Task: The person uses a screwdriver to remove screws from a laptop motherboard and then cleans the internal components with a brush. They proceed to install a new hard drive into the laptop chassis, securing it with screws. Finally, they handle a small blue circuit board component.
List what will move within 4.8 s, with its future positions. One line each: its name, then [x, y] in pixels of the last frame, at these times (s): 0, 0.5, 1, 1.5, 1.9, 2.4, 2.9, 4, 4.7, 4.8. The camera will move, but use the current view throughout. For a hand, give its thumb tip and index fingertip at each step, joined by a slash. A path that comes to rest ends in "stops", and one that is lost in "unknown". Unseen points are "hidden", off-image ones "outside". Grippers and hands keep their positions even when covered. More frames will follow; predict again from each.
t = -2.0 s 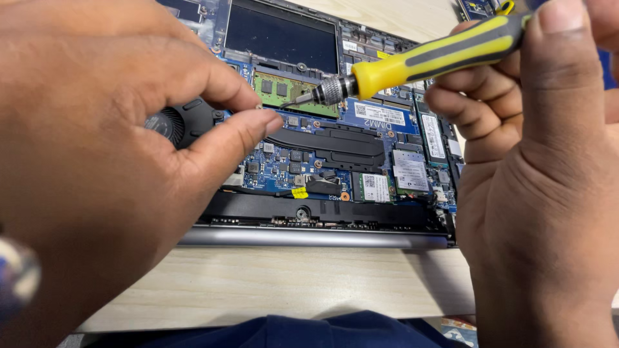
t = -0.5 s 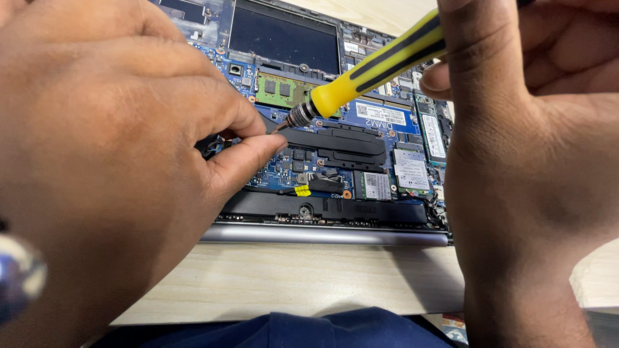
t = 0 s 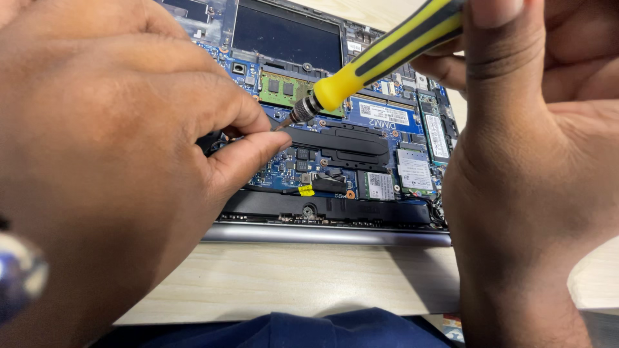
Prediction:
yellow and grey screwdriver: [385, 56] [389, 56] [381, 56] [383, 53] [382, 53] outside outside outside outside outside
left hand: [283, 146]/[254, 134] [280, 150]/[248, 140] [278, 147]/[250, 132] [289, 148]/[258, 133] [294, 158]/[260, 133] [245, 112]/[208, 60] [270, 162]/[218, 95] [286, 179]/[198, 110] [275, 179]/[201, 115] [277, 179]/[199, 117]
right hand: [497, 46]/[499, 22] [485, 47]/[514, 6] [476, 42]/[482, 11] [420, 24]/outside [414, 23]/outside outside outside outside outside outside

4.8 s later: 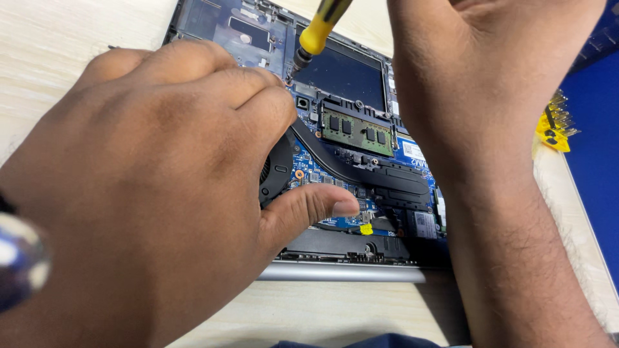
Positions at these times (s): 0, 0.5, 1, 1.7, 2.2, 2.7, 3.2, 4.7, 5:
yellow and grey screwdriver: [328, 13] [342, 13] [329, 10] [332, 11] [334, 12] [335, 10] [351, 14] [541, 165] [543, 169]
left hand: [330, 212]/[252, 141] [322, 213]/[246, 147] [326, 213]/[250, 142] [327, 213]/[250, 146] [325, 213]/[250, 147] [330, 203]/[259, 141] [330, 193]/[275, 111] [439, 203]/[425, 182] [433, 191]/[417, 185]
right hand: outside/[418, 28] outside/[429, 23] outside/[413, 26] outside/[401, 17] outside/[421, 7] [392, 4]/[381, 5] outside/[414, 5] [581, 190]/outside [587, 192]/[616, 167]

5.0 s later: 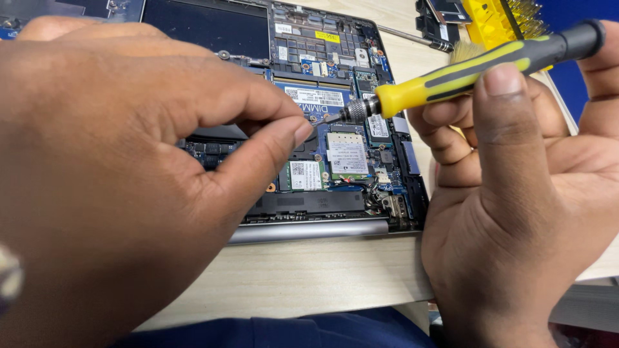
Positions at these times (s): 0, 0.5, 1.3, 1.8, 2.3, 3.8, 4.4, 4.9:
yellow and grey screwdriver: [459, 77] [429, 14] [432, 15] outside outside [529, 40] [474, 163] [486, 139]
left hand: [302, 127]/[284, 122] [254, 132]/[235, 126] [259, 128]/[234, 132] [259, 131]/[230, 131] [262, 135]/[230, 137] [263, 107]/[238, 111] [326, 128]/[326, 112] [354, 103]/[348, 90]
right hand: [503, 94]/[550, 55] [475, 17]/outside [480, 24]/outside outside outside [570, 54]/[530, 53] [507, 174]/[575, 152] [539, 175]/[559, 166]

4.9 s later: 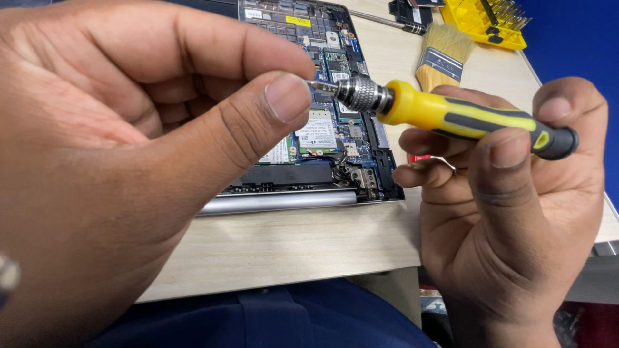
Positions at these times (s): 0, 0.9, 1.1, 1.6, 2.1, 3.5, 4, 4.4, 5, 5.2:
yellow and grey screwdriver: [455, 117] [441, 129] [433, 130] [458, 121] [457, 128] [289, 198] [291, 184] [309, 175] [396, 104] [409, 105]
left hand: [299, 87]/[297, 75] [287, 115]/[278, 113] [291, 119]/[280, 112] [304, 114]/[291, 105] [297, 137]/[286, 123] [83, 185]/[79, 180] [106, 184]/[97, 175] [117, 167]/[113, 159] [227, 139]/[220, 119] [254, 167]/[230, 98]
right hand: [506, 149]/[532, 139] [481, 127]/[520, 114] [483, 122]/[505, 110] [520, 126]/[525, 119] [522, 134]/[531, 119] [310, 220]/[326, 167] [330, 213]/[353, 132] [364, 197]/[381, 147] [489, 95]/[443, 107] [502, 101]/[458, 94]

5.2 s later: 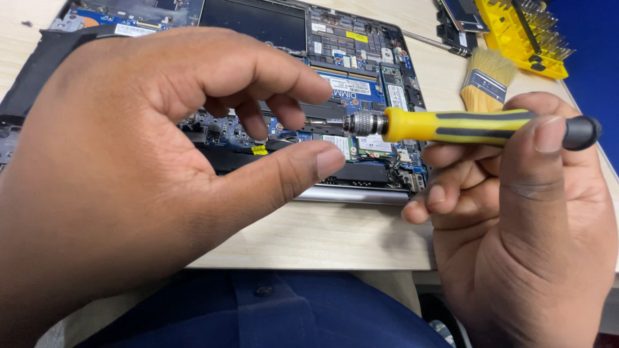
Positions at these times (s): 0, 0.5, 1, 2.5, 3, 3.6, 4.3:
yellow and grey screwdriver: [459, 127] [459, 69] [397, 63] [368, 72] [378, 73] [374, 73] [373, 58]
left hand: [329, 165]/[312, 104] [282, 162]/[260, 134] [290, 187]/[274, 160] stops
right hand: [554, 128]/[505, 121] [555, 91]/[498, 76] [446, 51]/[422, 55] [390, 42]/[428, 23] [402, 49]/outside [408, 63]/[465, 17] [428, 45]/outside

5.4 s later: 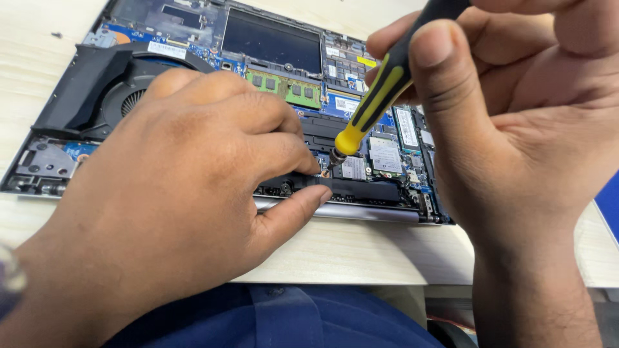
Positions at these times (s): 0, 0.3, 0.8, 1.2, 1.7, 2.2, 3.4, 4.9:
yellow and grey screwdriver: [387, 85] [374, 81] [379, 96] [374, 95] [382, 91] [384, 103] [386, 87] outside
left hand: [322, 204]/[299, 178] [314, 202]/[302, 177] [307, 206]/[285, 178] [312, 198]/[290, 173] [312, 200]/[288, 172] [311, 203]/[290, 175] [318, 203]/[293, 175] [267, 191]/[241, 165]
right hand: [434, 35]/[451, 8] [397, 48]/outside [362, 84]/outside [392, 82]/[417, 47] [395, 87]/[449, 74] [387, 64]/[442, 43] [388, 84]/[444, 58] outside

